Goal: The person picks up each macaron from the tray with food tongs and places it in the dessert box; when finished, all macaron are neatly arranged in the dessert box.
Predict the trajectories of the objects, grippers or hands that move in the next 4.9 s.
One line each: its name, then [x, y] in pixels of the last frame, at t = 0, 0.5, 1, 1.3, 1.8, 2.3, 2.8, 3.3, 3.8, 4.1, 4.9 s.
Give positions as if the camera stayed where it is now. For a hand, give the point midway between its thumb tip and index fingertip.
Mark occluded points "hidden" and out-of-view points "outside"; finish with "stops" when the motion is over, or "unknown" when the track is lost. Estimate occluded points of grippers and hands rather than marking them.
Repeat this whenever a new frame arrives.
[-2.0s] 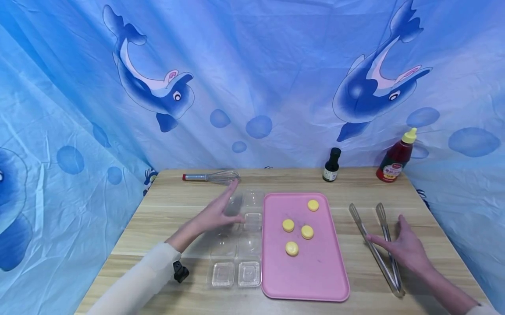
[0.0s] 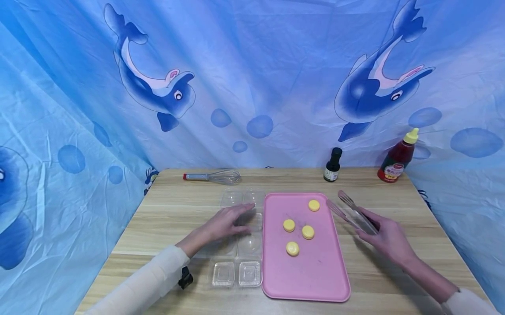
metal food tongs: [363, 224] [349, 221] [343, 219] [342, 220] [341, 219] [319, 210] [291, 216] [281, 218] [280, 217] [281, 218] [302, 215]
yellow macaron: [314, 205] [314, 205] [314, 205] [314, 205] [313, 205] [288, 200] [260, 210] [252, 215] [251, 216] [254, 218] [255, 220]
right hand: [357, 222] [341, 221] [335, 220] [335, 221] [334, 220] [313, 213] [282, 220] [271, 222] [271, 221] [272, 221] [291, 216]

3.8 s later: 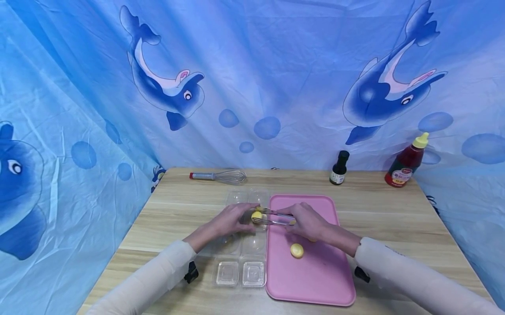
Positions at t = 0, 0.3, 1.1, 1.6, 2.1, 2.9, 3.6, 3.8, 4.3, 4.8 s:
metal food tongs: [286, 219] [287, 219] [308, 216] [320, 223] [327, 229] [327, 230] [326, 230] [325, 229] [314, 221] [284, 216]
yellow macaron: [294, 227] [294, 227] [294, 227] [294, 227] [294, 227] [294, 227] [294, 229] [293, 228] [281, 220] [254, 215]
left hand: [253, 219] [253, 219] [252, 217] [234, 210] [227, 214] [227, 218] unknown
right hand: [277, 222] [278, 222] [297, 218] [310, 225] [317, 232] [317, 235] [315, 235] [315, 233] [302, 225] [273, 219]

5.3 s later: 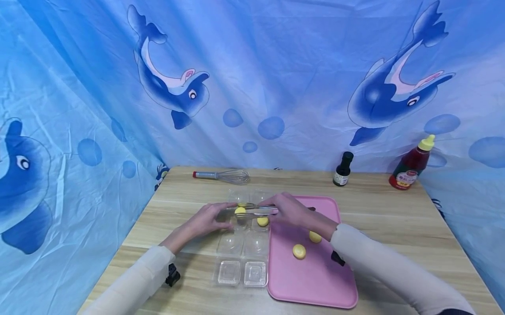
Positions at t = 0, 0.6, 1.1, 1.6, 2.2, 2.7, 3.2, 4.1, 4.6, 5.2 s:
metal food tongs: [267, 210] [262, 213] [261, 213] [267, 209] [302, 214] [337, 230] [348, 238] stops
left hand: [230, 218] [230, 217] [230, 217] [230, 218] [231, 217] [234, 215] [250, 250] [253, 273] stops
right hand: [260, 212] [254, 216] [254, 217] [257, 211] [290, 216] [326, 234] [334, 242] [340, 243] stops

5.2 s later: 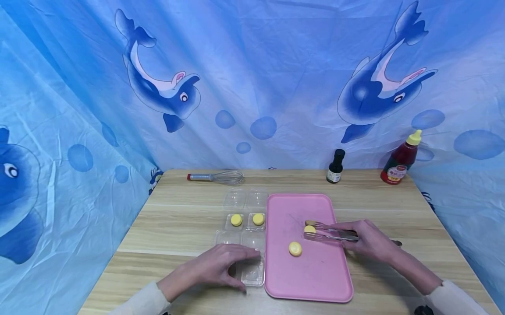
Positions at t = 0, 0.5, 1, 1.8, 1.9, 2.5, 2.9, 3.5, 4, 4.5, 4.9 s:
metal food tongs: [344, 235] [344, 233] [336, 230] [313, 247] [311, 248] [300, 258] [295, 261] [289, 264] [289, 264] [294, 263] [308, 251]
yellow macaron: [309, 231] [309, 230] [299, 229] [277, 251] [276, 253] [263, 265] [258, 268] [254, 271] stops
right hand: [333, 238] [333, 236] [322, 234] [301, 252] [300, 254] [288, 265] [282, 268] [276, 270] [275, 271] [280, 271] [296, 258]

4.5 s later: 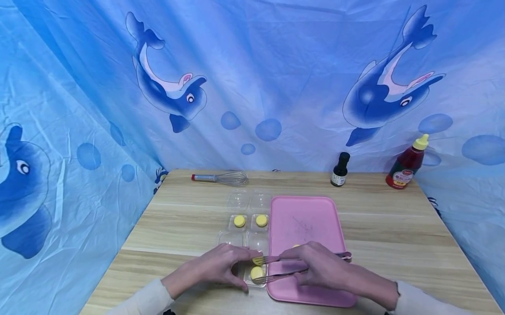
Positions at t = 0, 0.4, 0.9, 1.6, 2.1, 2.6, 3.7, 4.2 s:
metal food tongs: [297, 265] [311, 253] [330, 250] [336, 250] [336, 250] [324, 249] [266, 265] [262, 264]
yellow macaron: [297, 249] [297, 249] [297, 249] [298, 251] [298, 251] [285, 251] [231, 273] [228, 275]
left hand: [250, 276] [250, 275] [231, 264] [222, 273] stops
right hand: [283, 272] [299, 260] [313, 256] [319, 256] [320, 255] [309, 255] [253, 270] [248, 272]

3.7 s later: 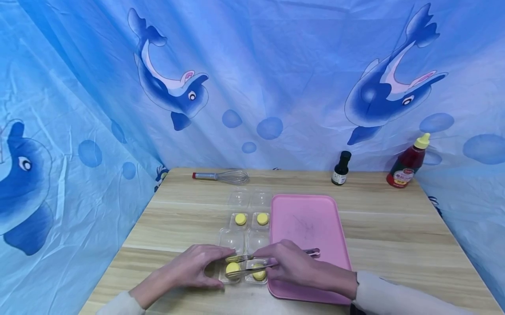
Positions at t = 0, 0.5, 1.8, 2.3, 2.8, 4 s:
metal food tongs: [267, 262] [263, 262] [293, 242] [347, 219] [374, 220] [383, 242]
left hand: [224, 272] [225, 273] [224, 267] [220, 240] [219, 219] [240, 194]
right hand: [255, 268] [250, 270] [280, 246] [337, 217] [370, 219] [374, 216]

